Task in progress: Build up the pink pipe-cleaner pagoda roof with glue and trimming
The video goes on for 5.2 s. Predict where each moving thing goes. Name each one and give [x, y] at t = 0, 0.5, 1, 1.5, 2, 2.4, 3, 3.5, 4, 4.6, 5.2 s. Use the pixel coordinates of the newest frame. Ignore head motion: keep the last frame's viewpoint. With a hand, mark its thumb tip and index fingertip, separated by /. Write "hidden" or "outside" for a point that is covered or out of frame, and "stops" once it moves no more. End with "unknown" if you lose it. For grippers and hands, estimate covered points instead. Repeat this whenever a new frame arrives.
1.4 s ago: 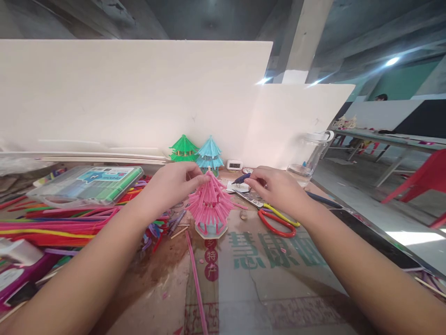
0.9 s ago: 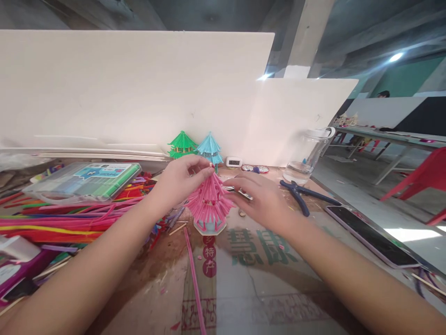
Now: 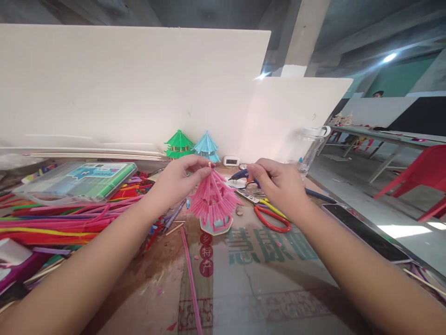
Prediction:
long pink pipe cleaner: [192, 279] [192, 279] [192, 279] [192, 279] [192, 279] [192, 279] [192, 279] [192, 279] [195, 289] [217, 256] [221, 252]
left hand: [213, 167]/[212, 169] [208, 166]/[209, 163] [180, 194]/[181, 194] [171, 210]/[178, 211] [180, 222]/[186, 224] [181, 219]/[185, 220] [139, 193]/[146, 190] [142, 195]/[148, 198] [176, 238]/[183, 245] [185, 219]/[188, 224] [222, 167]/[218, 167]
right hand: [249, 165]/[248, 179] [242, 186]/[241, 190] [240, 197]/[237, 192] [241, 197]/[237, 193] [243, 192]/[238, 192] [237, 200]/[236, 202] [241, 195]/[239, 196] [241, 195]/[238, 195] [240, 194]/[238, 193] [256, 175]/[257, 173] [257, 183]/[257, 173]

